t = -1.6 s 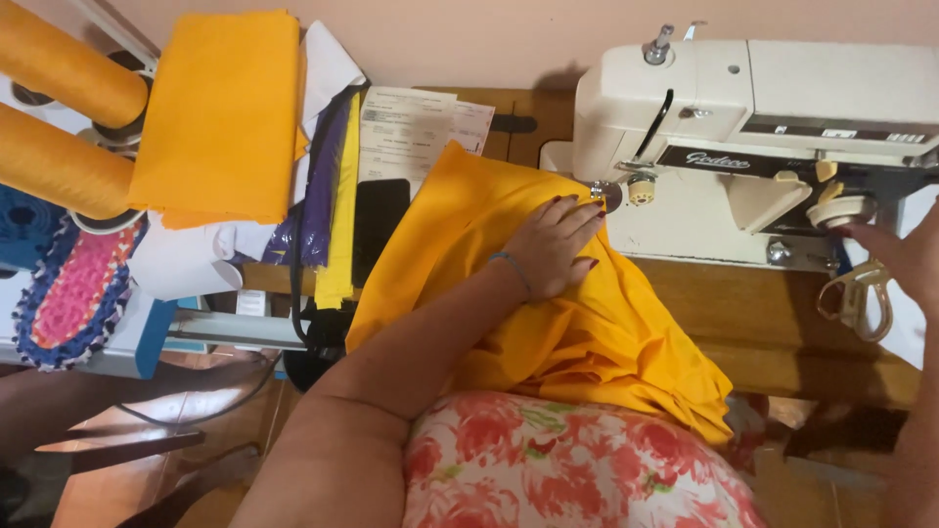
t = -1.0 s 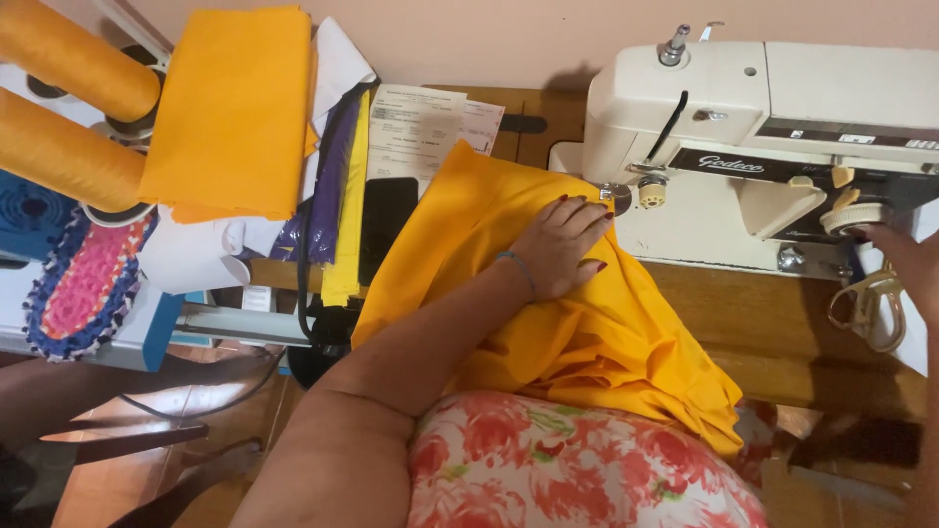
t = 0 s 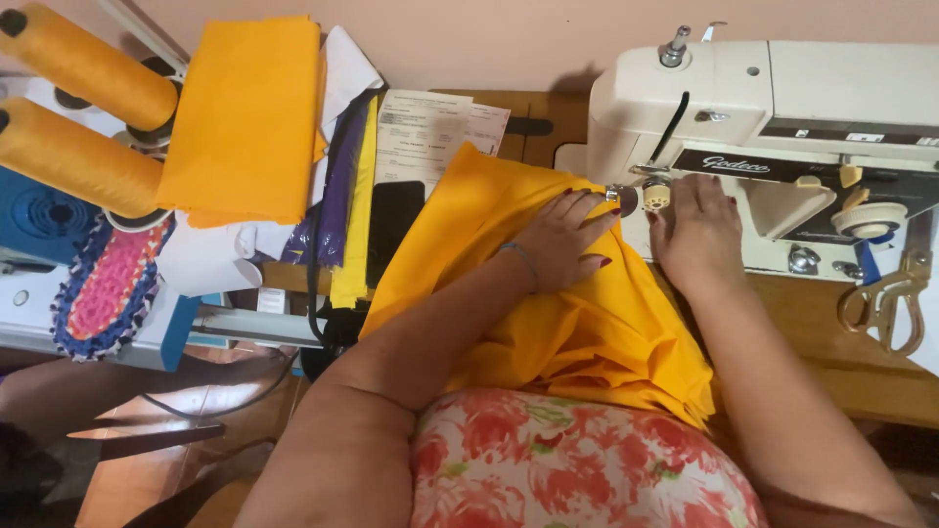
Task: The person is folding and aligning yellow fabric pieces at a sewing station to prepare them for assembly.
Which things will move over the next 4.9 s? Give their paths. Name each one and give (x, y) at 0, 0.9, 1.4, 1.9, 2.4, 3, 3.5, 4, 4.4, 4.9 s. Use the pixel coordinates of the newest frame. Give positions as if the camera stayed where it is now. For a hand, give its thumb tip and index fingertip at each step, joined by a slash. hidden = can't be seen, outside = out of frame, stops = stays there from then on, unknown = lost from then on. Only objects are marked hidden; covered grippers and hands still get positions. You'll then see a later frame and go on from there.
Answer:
yellow fabric garment piece: (546, 301) (549, 301) (533, 299) (529, 296) (527, 292) (529, 289) (532, 287) (534, 278) (537, 268) (520, 266)
left hand: (604, 258)/(617, 215) (601, 254)/(607, 213) (608, 268)/(614, 226) (613, 271)/(625, 228) (609, 273)/(623, 232) (608, 268)/(624, 229) (609, 258)/(625, 217) (601, 248)/(606, 187) (603, 235)/(598, 190) (613, 287)/(610, 235)
right hand: (655, 220)/(670, 192) (617, 267)/(616, 246) (621, 283)/(617, 266) (632, 297)/(624, 273) (636, 297)/(626, 264) (631, 291)/(627, 254) (626, 275)/(621, 239) (620, 259)/(617, 226) (613, 248)/(614, 217) (627, 281)/(627, 246)

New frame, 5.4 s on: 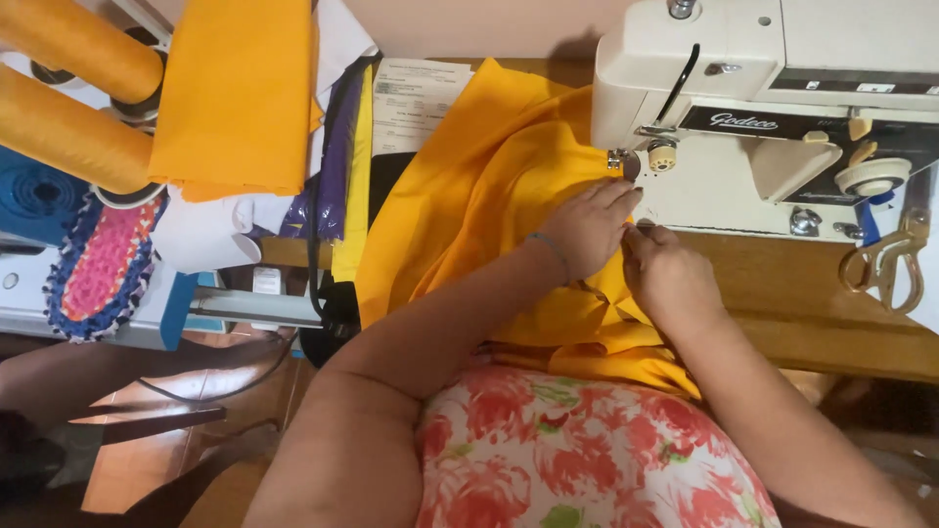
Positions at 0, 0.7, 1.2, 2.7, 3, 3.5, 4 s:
yellow fabric garment piece: (516, 227) (516, 214) (511, 214) (536, 216) (526, 213) (536, 211) (544, 217)
left hand: (623, 228)/(635, 190) (617, 234)/(629, 199) (613, 229)/(627, 197) (599, 196)/(594, 146) (509, 262)/(491, 195) (517, 280)/(535, 255) (423, 174)/(385, 159)
right hand: (632, 255)/(626, 228) (642, 256)/(633, 223) (631, 252)/(629, 218) (617, 215)/(620, 188) (640, 235)/(635, 208) (631, 235)/(635, 213) (630, 235)/(636, 215)

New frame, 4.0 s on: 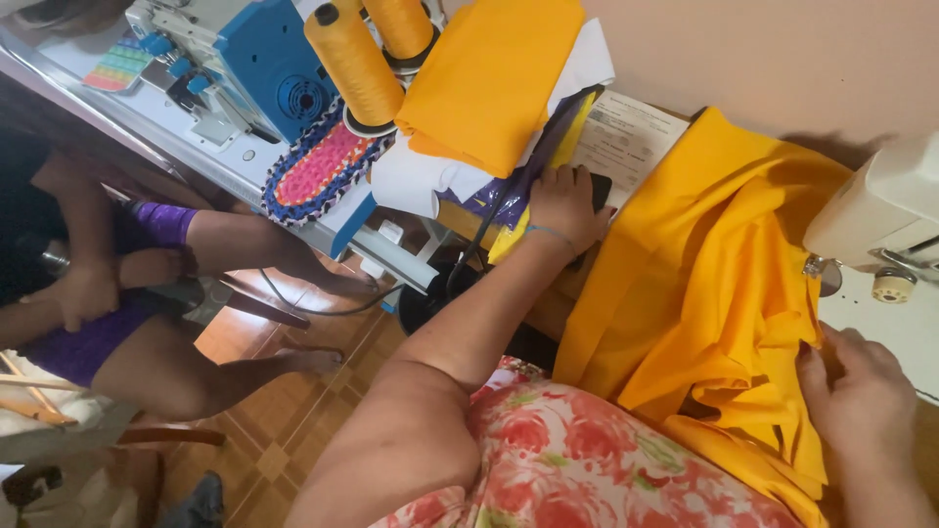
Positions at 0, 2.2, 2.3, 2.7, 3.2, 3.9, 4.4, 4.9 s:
right hand: (807, 350)/(821, 333) (801, 340)/(801, 317) (801, 343)/(803, 321) (806, 354)/(811, 334) (812, 357)/(819, 329) (810, 354)/(815, 328) (808, 345)/(811, 328) (813, 348)/(819, 324)

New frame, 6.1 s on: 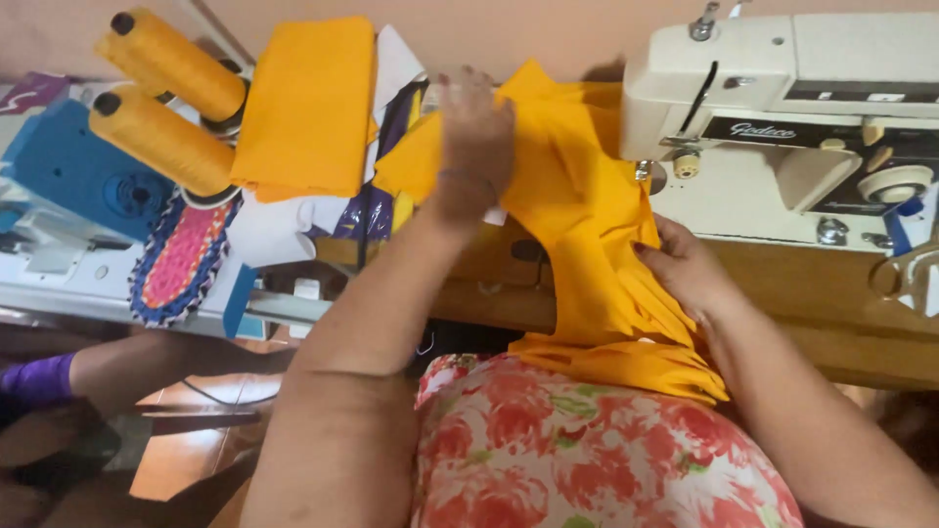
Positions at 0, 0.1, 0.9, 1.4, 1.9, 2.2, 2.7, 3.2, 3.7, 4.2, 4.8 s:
yellow fabric garment piece: (580, 213) (580, 220) (570, 200) (562, 196) (564, 197) (560, 196) (561, 194) (557, 190) (553, 182) (554, 181) (555, 190)
left hand: (508, 124)/(511, 117) (601, 214)/(607, 177) (637, 233)/(642, 192) (626, 231)/(657, 200) (618, 234)/(652, 202) (632, 235)/(653, 205) (636, 231)/(654, 200) (632, 213)/(651, 189) (633, 209)/(630, 163) (626, 202)/(622, 161) (640, 247)/(639, 202)
right hand: (634, 245)/(624, 219) (650, 242)/(642, 221) (660, 253)/(657, 226) (658, 255)/(651, 230) (657, 257)/(648, 230) (652, 257)/(646, 224) (649, 245)/(647, 218) (646, 227)/(645, 206) (641, 214)/(642, 194) (647, 214)/(644, 192) (667, 198)/(657, 188)

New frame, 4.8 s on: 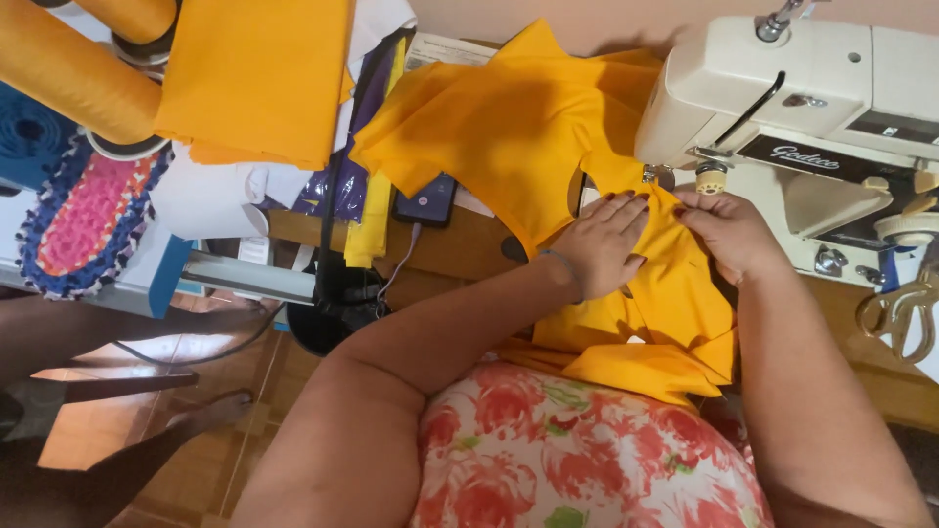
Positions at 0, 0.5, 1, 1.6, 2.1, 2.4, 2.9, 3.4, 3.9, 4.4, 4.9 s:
left hand: (643, 260)/(648, 209) (637, 224)/(644, 200) (638, 224)/(671, 182) (659, 217)/(679, 188) (656, 216)/(679, 188) (651, 219)/(678, 196) (638, 225)/(669, 206) (628, 220)/(663, 210) (620, 341)/(642, 299) (537, 241)/(525, 249) (661, 234)/(659, 224)
right hand: (680, 211)/(670, 197) (643, 236)/(648, 214) (653, 247)/(655, 223) (682, 247)/(675, 222) (677, 259)/(671, 231) (686, 261)/(678, 233) (678, 264)/(670, 231) (668, 265)/(663, 234) (668, 260)/(659, 233) (652, 274)/(654, 237) (655, 269)/(662, 253)

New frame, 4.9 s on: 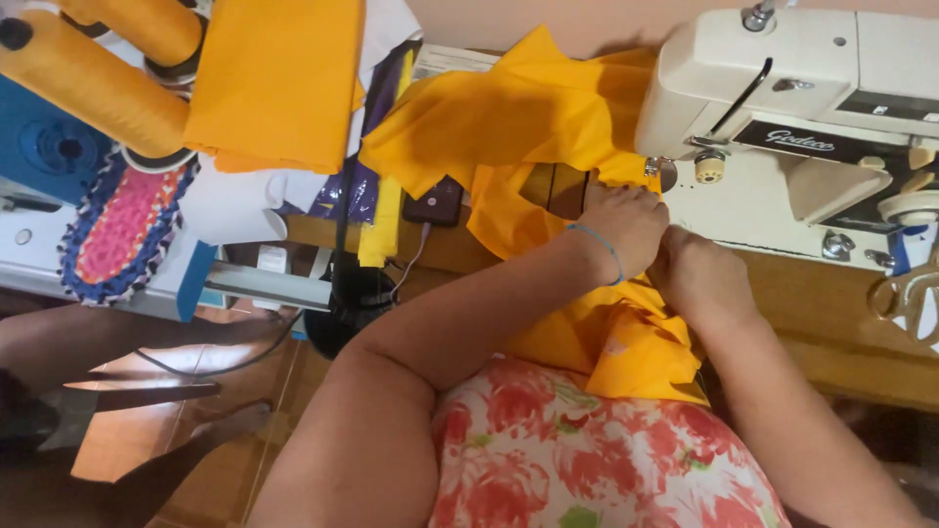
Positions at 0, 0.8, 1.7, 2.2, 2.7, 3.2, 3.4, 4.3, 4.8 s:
left hand: (663, 226)/(661, 217) (648, 243)/(666, 197) (651, 250)/(662, 200) (661, 257)/(659, 203) (662, 258)/(659, 204) stops
right hand: (657, 259)/(664, 245) (662, 260)/(658, 224) (679, 255)/(665, 217) stops

